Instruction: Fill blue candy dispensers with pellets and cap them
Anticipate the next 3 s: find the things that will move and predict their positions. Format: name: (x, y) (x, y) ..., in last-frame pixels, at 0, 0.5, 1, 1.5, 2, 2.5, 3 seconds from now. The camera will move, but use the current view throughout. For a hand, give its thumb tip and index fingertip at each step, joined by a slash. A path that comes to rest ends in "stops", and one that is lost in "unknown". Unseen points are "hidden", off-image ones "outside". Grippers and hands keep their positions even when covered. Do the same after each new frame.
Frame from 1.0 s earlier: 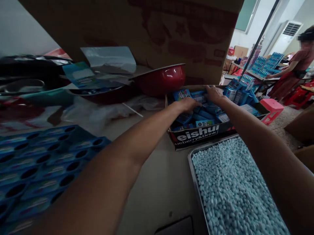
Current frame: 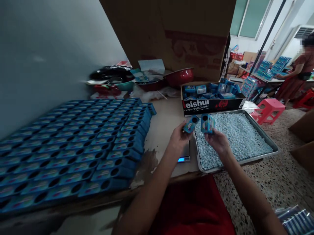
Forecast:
blue candy dispenser: (191, 125) (187, 128) (178, 130) (180, 123) (207, 121) (210, 122) (206, 126)
blue candy dispenser: (207, 124) (196, 132) (185, 134) (185, 127) (209, 127) (211, 127) (208, 130)
left hand: (187, 123)/(188, 122) (183, 126)/(183, 125) (193, 137)/(177, 130) (191, 132)/(178, 125) (208, 132)/(205, 121) (213, 133)/(207, 123) (210, 134)/(205, 125)
right hand: (209, 129)/(210, 127) (197, 140)/(198, 137) (187, 141)/(184, 138) (199, 142)/(194, 135) (221, 125)/(222, 125) (229, 106)/(222, 108) (225, 105)/(213, 111)

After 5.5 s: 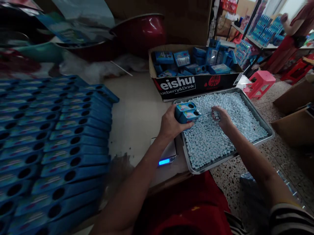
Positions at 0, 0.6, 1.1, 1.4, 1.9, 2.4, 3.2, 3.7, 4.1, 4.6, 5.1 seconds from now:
blue candy dispenser: (185, 108) (191, 115) (189, 114) (185, 108) (181, 108) (184, 112) (193, 111) (195, 116) (160, 127) (158, 136) (193, 125)
blue candy dispenser: (189, 116) (195, 122) (194, 121) (191, 115) (186, 117) (189, 120) (198, 121) (205, 125) (195, 123) (194, 106) (195, 106)
left hand: (193, 123)/(183, 109) (199, 128)/(187, 119) (198, 126)/(188, 114) (195, 120)/(183, 107) (190, 122)/(180, 106) (196, 124)/(185, 113) (203, 128)/(193, 111) (208, 130)/(194, 116) (171, 130)/(161, 123) (167, 139)/(157, 134) (204, 131)/(194, 122)
right hand: (211, 107)/(212, 109) (204, 86)/(198, 91) (211, 84)/(200, 91) (212, 123)/(210, 114) (200, 124)/(201, 119) (206, 91)/(204, 96) (212, 113)/(206, 104) (204, 130)/(208, 123) (197, 129)/(202, 117) (198, 109)/(203, 107) (211, 108)/(213, 113)

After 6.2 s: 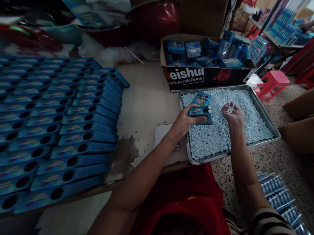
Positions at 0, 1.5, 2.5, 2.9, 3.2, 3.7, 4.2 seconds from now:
blue candy dispenser: (201, 114) (156, 133) stops
left hand: (208, 120)/(200, 110) (141, 138)/(138, 126) (148, 131)/(141, 133) (148, 131)/(147, 129) (151, 129)/(151, 127) (156, 121)/(157, 120) (152, 138)/(134, 123)

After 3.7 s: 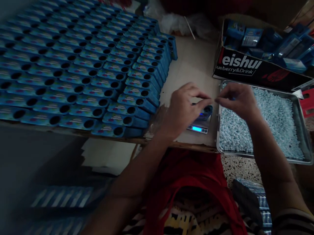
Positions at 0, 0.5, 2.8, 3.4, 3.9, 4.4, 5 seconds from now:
blue candy dispenser: (205, 112) (205, 112) (201, 114) (200, 67) (206, 80) (213, 97) (207, 96)
blue candy dispenser: (243, 96) (243, 96) (247, 99) (243, 108) stops
left hand: (212, 102)/(213, 101) (194, 116)/(184, 96) (198, 118)/(204, 100) (198, 75)/(202, 63) (204, 83)/(214, 76) (209, 100)/(220, 95) (204, 98)/(213, 92)
right hand: (216, 101)/(217, 101) (242, 110)/(240, 111) (248, 96)/(254, 90) (242, 107)/(247, 101) (251, 92)/(250, 90) (221, 100)/(221, 98) (214, 97)/(213, 97)

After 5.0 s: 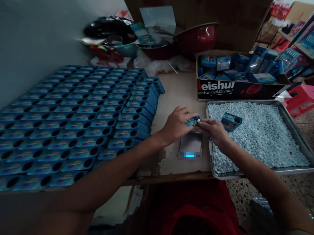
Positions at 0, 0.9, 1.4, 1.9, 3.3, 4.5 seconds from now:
blue candy dispenser: (192, 121) (155, 63) (152, 77) hidden hidden hidden
blue candy dispenser: (231, 122) (231, 122) (231, 122) (231, 122) (224, 132) (193, 135)
handful of pale blue pellets: hidden hidden hidden hidden (252, 125) (235, 135)
left hand: (190, 123)/(198, 116) (155, 63)/(154, 55) (163, 81)/(159, 71) (171, 79)/(169, 74) (228, 139)/(229, 127) (183, 144)/(177, 126)

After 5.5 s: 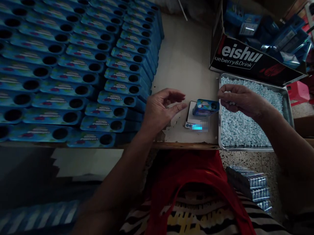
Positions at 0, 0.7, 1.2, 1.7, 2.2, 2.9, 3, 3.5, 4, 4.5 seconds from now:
blue candy dispenser: (206, 108) (206, 108) (206, 108) (206, 108) (206, 108) (206, 108) (206, 108) (206, 108) (223, 111) (220, 104)
handful of pale blue pellets: (229, 102) (220, 102) (234, 110) (245, 116) (236, 108) hidden hidden hidden hidden hidden
left hand: (191, 104)/(184, 98) (189, 108)/(185, 100) (186, 111)/(181, 104) (202, 104)/(200, 100) (202, 104)/(198, 104) (188, 104)/(176, 90) (193, 112)/(181, 94) (193, 116)/(189, 101) (218, 110)/(225, 107) (219, 110)/(227, 107)
right hand: (217, 96)/(220, 98) (210, 112)/(212, 104) (227, 92)/(233, 94) (240, 109)/(242, 108) (227, 100)/(228, 100) (252, 98)/(250, 100) (240, 104)/(239, 107) (197, 144)/(194, 148) (240, 106)/(231, 110) (238, 110)/(236, 109)

